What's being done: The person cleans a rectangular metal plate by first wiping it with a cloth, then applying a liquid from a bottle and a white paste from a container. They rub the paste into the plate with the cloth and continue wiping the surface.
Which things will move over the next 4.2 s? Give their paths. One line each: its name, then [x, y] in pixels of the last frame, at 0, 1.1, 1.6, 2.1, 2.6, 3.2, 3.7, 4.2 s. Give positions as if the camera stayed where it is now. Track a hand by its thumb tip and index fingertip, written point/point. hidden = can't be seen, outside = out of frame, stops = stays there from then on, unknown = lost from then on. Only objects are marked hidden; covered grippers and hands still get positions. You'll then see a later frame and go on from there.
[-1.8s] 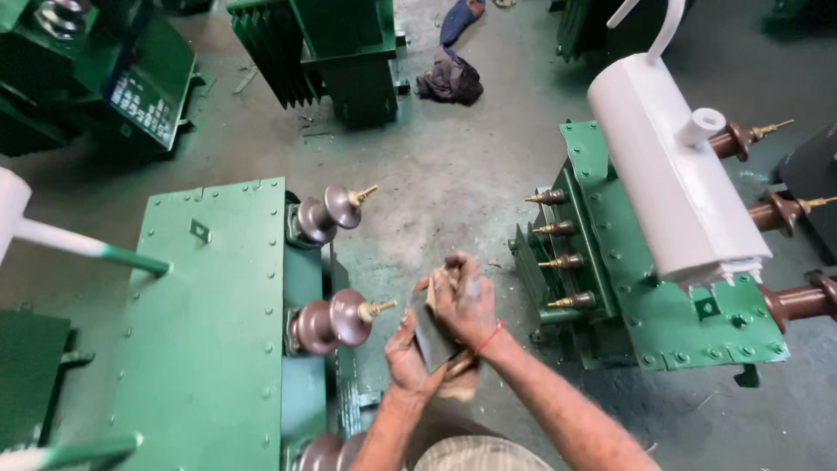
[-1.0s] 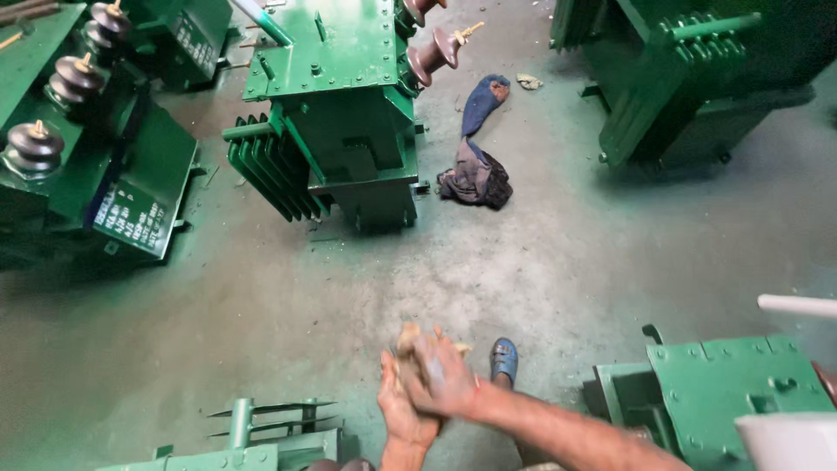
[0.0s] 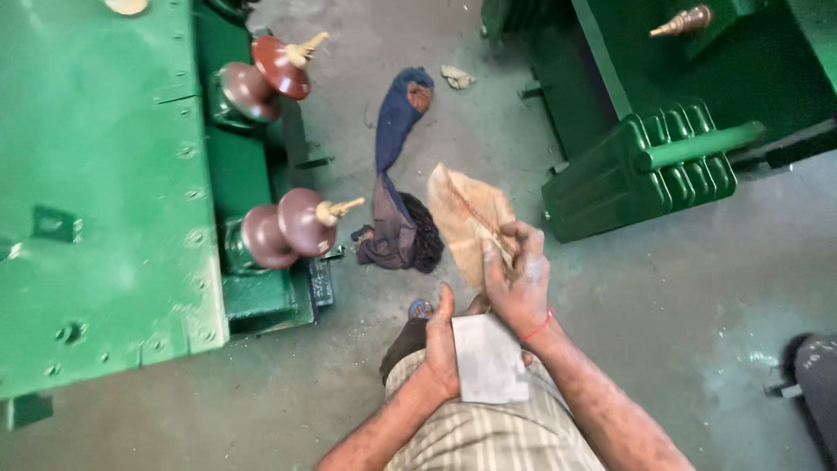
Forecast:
rectangular grey metal plate: [489, 358] [507, 85] outside outside outside outside [76, 43] [74, 0]
tan cloth rag: [471, 222] [507, 73] [354, 10] outside outside outside outside outside
left hand: [437, 279]/[507, 277] [474, 71]/[501, 67] outside [271, 17]/outside outside [103, 16]/[110, 7] [28, 74]/[35, 59] [23, 37]/[31, 14]
right hand: [491, 241]/[511, 223] [505, 80]/[501, 70] [361, 16]/outside outside outside outside [162, 3]/outside outside

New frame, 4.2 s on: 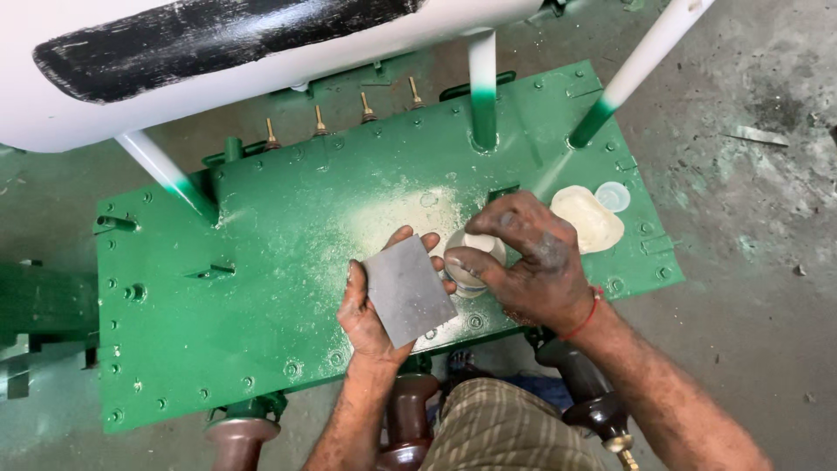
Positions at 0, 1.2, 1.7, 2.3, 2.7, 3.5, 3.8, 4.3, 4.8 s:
rectangular grey metal plate: [409, 290] [424, 315] [423, 271] [433, 267] [426, 267] [415, 264] stops
clear plastic bottle with blue label: [471, 259] [461, 275] [480, 261] [476, 271] [481, 274] [507, 286] [515, 279] [512, 265] [510, 267]
white bottle cap: [480, 243] hidden [524, 243] [524, 281] [521, 278] [525, 287] [560, 276] [540, 251] [522, 228]
left hand: [344, 263]/[406, 230] [364, 294]/[409, 246] [413, 248]/[420, 233] [430, 246]/[408, 232] [429, 249]/[399, 234] [548, 306]/[497, 250] [555, 308]/[502, 244] [545, 291]/[496, 232] [538, 301]/[492, 238]
right hand: [455, 258]/[480, 210] [440, 251]/[434, 235] [494, 245]/[505, 225] [491, 291]/[510, 251] [493, 296]/[516, 254] [525, 309]/[516, 275] [586, 328]/[530, 280] [575, 272]/[544, 244] [486, 293]/[509, 235]

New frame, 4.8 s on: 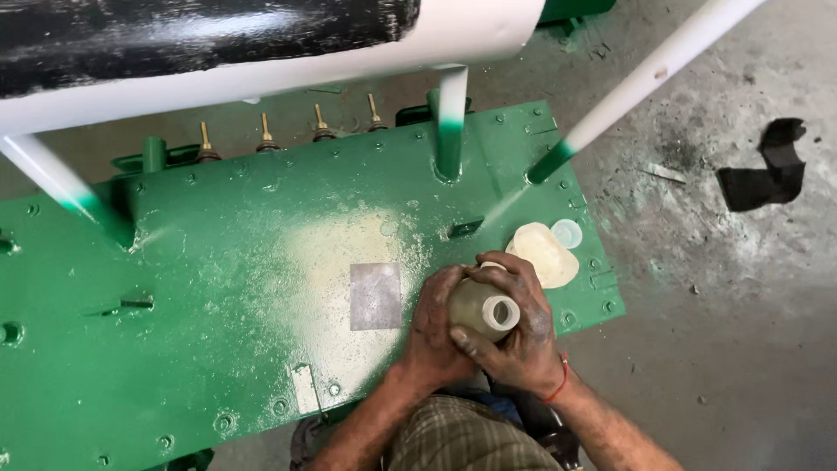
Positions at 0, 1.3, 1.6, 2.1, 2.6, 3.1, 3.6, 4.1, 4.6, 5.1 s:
rectangular grey metal plate: [375, 296] [386, 296] [352, 298] [395, 306] [384, 312] [396, 308] [427, 303] [430, 300] [433, 299] [425, 294]
clear plastic bottle with blue label: [479, 306] [486, 335] [456, 320] [474, 322] [441, 333] [471, 333] [532, 391] [515, 385] [506, 379] [488, 373]
white bottle cap: [493, 268] [508, 277] [491, 263] [532, 296] [530, 291] [527, 285] [536, 309] [517, 302] [513, 297] [525, 290]
left hand: [500, 337]/[459, 274] [356, 305]/[376, 262] [291, 319]/[322, 263] [354, 322]/[373, 259] [346, 317]/[362, 263] [342, 311]/[379, 263] [374, 302]/[419, 258] [386, 302]/[424, 255] [390, 296]/[428, 253] [380, 290]/[419, 251]
right hand: [455, 335]/[478, 274] [483, 321]/[483, 281] [458, 327]/[473, 270] [475, 312]/[528, 277] [465, 304]/[472, 285] [477, 282]/[491, 249] [501, 330]/[485, 292] [487, 326]/[475, 301] [486, 320]/[476, 296] [495, 311]/[481, 279]

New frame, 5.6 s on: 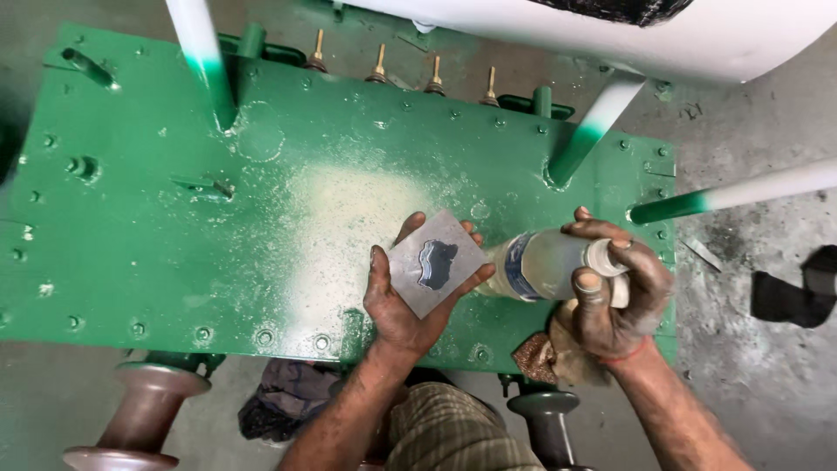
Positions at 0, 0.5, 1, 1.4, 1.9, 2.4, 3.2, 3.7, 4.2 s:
rectangular grey metal plate: [434, 262] [428, 266] [418, 270] [420, 272] [420, 272] [417, 274] [399, 257] [410, 269] [407, 274]
clear plastic bottle with blue label: [543, 266] [539, 248] [539, 248] [539, 248] [539, 248] [539, 248] [513, 227] [536, 247] [529, 250]
white bottle cap: [619, 290] [686, 253] [645, 248] [609, 243] [562, 238] [561, 234] [507, 193] [564, 240] hidden
left hand: [368, 248]/[423, 215] [361, 255]/[413, 221] [349, 258]/[402, 222] [354, 261]/[404, 225] [349, 262]/[401, 225] [348, 264]/[399, 228] [334, 242]/[382, 207] [340, 256]/[395, 221] [329, 264]/[388, 227]
right hand: [582, 278]/[613, 241] [684, 225]/[675, 212] [598, 221]/[594, 199] [525, 229]/[516, 218] [524, 243]/[538, 213] [512, 244]/[533, 243] [478, 229]/[507, 233] [527, 250]/[499, 217] [510, 217]/[521, 194]

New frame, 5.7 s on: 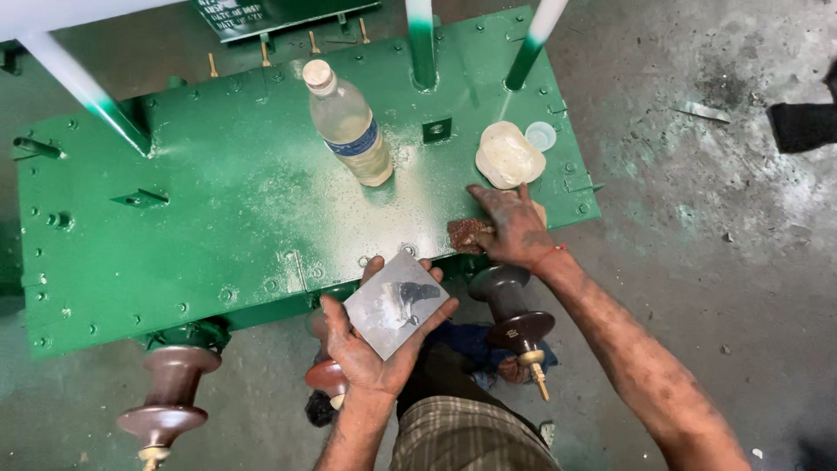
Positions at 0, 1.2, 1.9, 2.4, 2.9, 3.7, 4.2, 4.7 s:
rectangular grey metal plate: [395, 304] [461, 242] [465, 251] [486, 240] [495, 242] [516, 245] [506, 249] [491, 258]
tan cloth rag: [487, 232] [487, 249] [504, 250] [493, 263] [507, 305] [509, 269] [546, 241] [529, 236]
left hand: [315, 300]/[380, 258] [410, 217]/[472, 206] [424, 227]/[479, 221] [440, 222]/[492, 208] [451, 221]/[495, 208] [458, 209]/[530, 210] [472, 206]/[538, 212] [469, 209]/[533, 214]
right hand: [477, 229]/[472, 189] [460, 290]/[467, 264] [496, 276]/[501, 252] [477, 290]/[489, 254] [501, 292]/[509, 270] [497, 286]/[514, 259] [511, 262]/[528, 233] [482, 273]/[491, 242]

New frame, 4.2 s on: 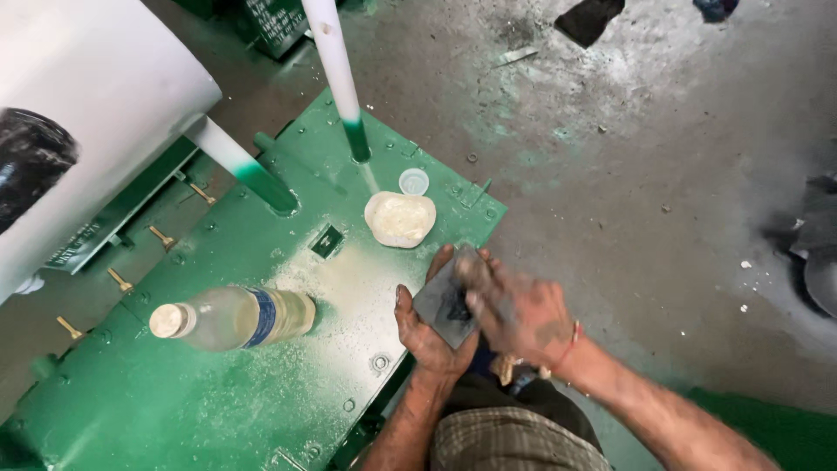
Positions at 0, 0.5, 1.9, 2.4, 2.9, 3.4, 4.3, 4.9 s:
rectangular grey metal plate: [451, 298] [445, 314] [471, 311] [451, 324] [455, 337] [462, 330] [456, 333] [451, 341]
tan cloth rag: [476, 281] [462, 285] [439, 328] [450, 350] [488, 351] [475, 355] [452, 361] [471, 303]
left hand: [397, 286]/[453, 248] [396, 290]/[450, 251] [387, 314]/[456, 268] [376, 319]/[446, 270] [386, 319]/[457, 276] [395, 315]/[469, 275] [380, 323]/[453, 278] [383, 320]/[452, 277]
right hand: [464, 308]/[458, 274] [448, 336]/[435, 305] [443, 356]/[438, 315] [464, 339]/[461, 298] [460, 327]/[459, 290] [474, 334]/[465, 304] [461, 372]/[457, 313] [468, 359]/[462, 327]

